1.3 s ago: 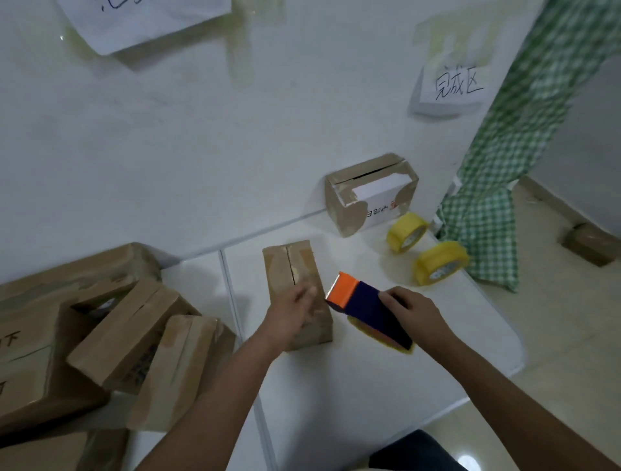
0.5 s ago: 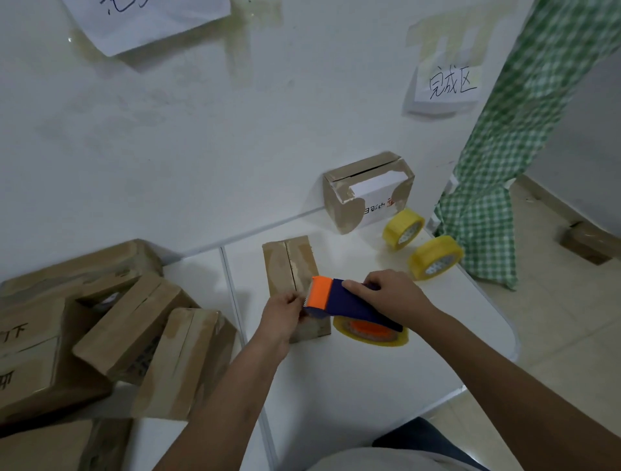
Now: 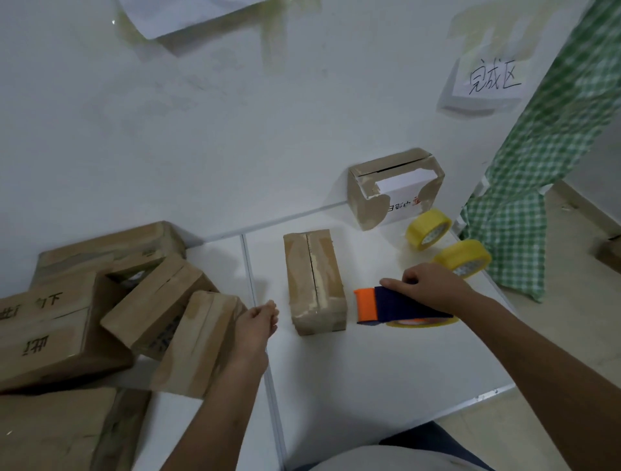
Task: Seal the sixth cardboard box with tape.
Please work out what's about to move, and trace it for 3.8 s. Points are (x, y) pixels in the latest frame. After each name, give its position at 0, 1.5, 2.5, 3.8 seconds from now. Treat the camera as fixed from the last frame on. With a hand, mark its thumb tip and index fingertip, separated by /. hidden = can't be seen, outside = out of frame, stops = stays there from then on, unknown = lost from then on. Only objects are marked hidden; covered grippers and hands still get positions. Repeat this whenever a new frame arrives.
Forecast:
orange and blue tape dispenser: (403, 306) (392, 303) (384, 304) (410, 302)
left hand: (273, 306)/(276, 309) (293, 310)/(280, 316) (315, 328)/(326, 299) (338, 291)/(344, 274)
right hand: (382, 279)/(407, 296) (373, 282)/(396, 295) (368, 282)/(393, 296) (393, 283)/(419, 296)

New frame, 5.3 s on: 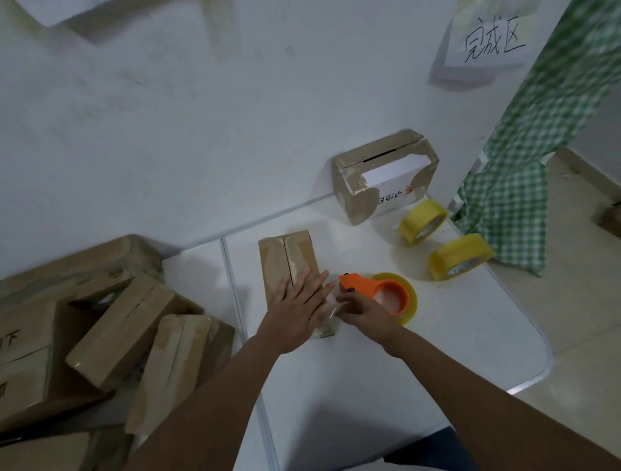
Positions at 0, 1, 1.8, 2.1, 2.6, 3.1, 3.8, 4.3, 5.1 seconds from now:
left hand: (324, 305)/(328, 283) (317, 299)/(322, 273) (333, 338)/(320, 294) (324, 332)/(320, 293) (323, 333)/(319, 294) (323, 331)/(317, 292) (251, 336)/(258, 334) (259, 343)/(264, 341) (275, 328)/(283, 313)
right hand: (342, 316)/(335, 301) (348, 312)/(347, 315) (351, 306)/(355, 315) (335, 299)/(336, 307) (340, 299)/(335, 289) (325, 327)/(323, 285) (284, 346)/(274, 307) (294, 339)/(280, 307) (291, 336)/(284, 307)

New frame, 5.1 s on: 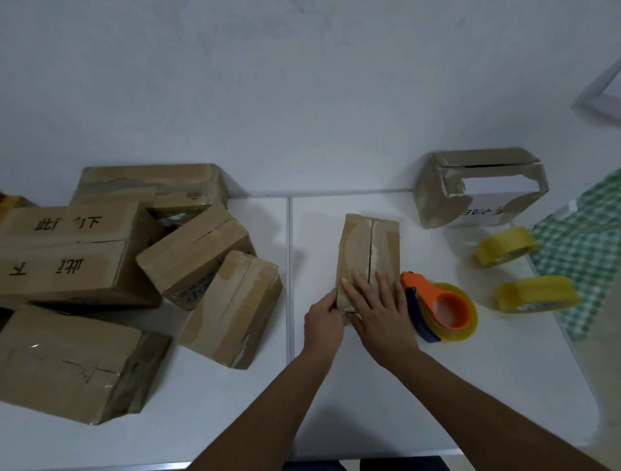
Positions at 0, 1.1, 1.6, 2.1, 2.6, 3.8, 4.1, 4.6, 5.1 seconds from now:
orange and blue tape dispenser: (440, 308) (440, 308) (440, 308) (440, 308) (442, 307) (451, 328) (446, 322) (444, 320) (440, 317)
small narrow cardboard box: (369, 267) (368, 274) (358, 282) (339, 290) (358, 279) (369, 267) stops
left hand: (336, 299)/(346, 287) (357, 286)/(333, 249) (305, 288)/(369, 294) (361, 335)/(360, 291) (360, 330)/(370, 294) (407, 282)/(405, 284) (408, 285)/(415, 289) (412, 295)/(419, 290) (405, 294)/(412, 293)
right hand: (351, 311)/(349, 281) (387, 293)/(399, 266) (404, 293)/(417, 273) (377, 325)/(373, 332) (428, 327)/(443, 309) (470, 309)/(464, 314) (474, 308)/(460, 312) (473, 309)/(459, 310) (471, 310)/(454, 308)

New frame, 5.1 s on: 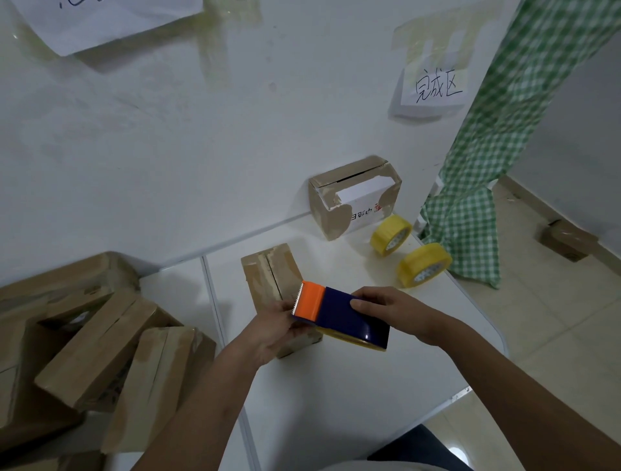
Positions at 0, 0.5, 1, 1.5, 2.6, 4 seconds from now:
orange and blue tape dispenser: (342, 316) (345, 324) (351, 320) (361, 322) (391, 315) (375, 305)
left hand: (307, 308)/(315, 304) (307, 310)/(314, 307) (304, 304)/(313, 303) (291, 280)/(299, 301) (249, 324)/(250, 330) (268, 329)/(259, 335)
right hand: (350, 301)/(343, 304) (342, 304)/(343, 307) (345, 300)/(352, 313) (350, 301)/(358, 313) (370, 290)/(397, 308) (359, 291)/(375, 297)

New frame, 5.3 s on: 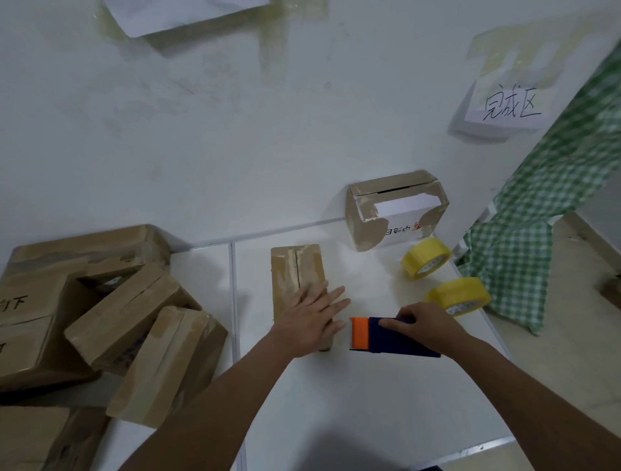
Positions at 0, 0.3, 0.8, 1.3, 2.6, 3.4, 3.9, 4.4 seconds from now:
orange and blue tape dispenser: (394, 336) (400, 336) (379, 330) (371, 308) (369, 334) stops
small narrow cardboard box: (300, 295) (299, 293) (301, 291) (301, 289) (296, 310) (298, 305) stops
left hand: (341, 320)/(346, 297) (338, 321)/(344, 297) (338, 322)/(339, 295) (337, 323)/(338, 298) (315, 355)/(321, 313) (324, 358)/(321, 320) stops
right hand: (380, 319)/(396, 328) (390, 324)/(404, 329) (371, 317)/(398, 319) (369, 299)/(391, 306) (348, 353)/(347, 364) (347, 340)/(346, 350) (328, 329)/(331, 321) (325, 354)/(331, 325)

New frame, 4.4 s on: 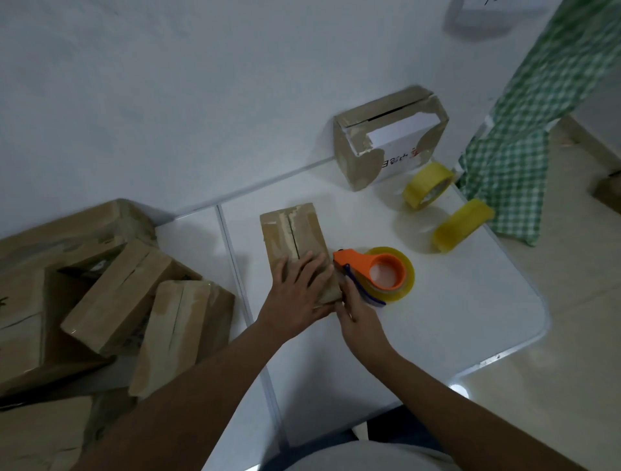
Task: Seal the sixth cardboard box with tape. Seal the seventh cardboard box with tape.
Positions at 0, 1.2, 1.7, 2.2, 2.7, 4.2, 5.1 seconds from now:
small narrow cardboard box: (300, 256) (302, 263) (303, 264) (305, 263) (307, 263) (263, 200) (255, 198)
left hand: (336, 301)/(325, 267) (254, 314)/(274, 317) (261, 314)/(268, 312) (276, 306)/(278, 299) (283, 320)/(270, 287) (271, 244)/(273, 196) (359, 147)/(353, 146)
right hand: (338, 301)/(340, 271) (297, 310)/(290, 268) (293, 315)/(292, 271) (299, 316)/(293, 272) (300, 319)/(292, 272) (347, 205)/(346, 200) (433, 128)/(437, 118)

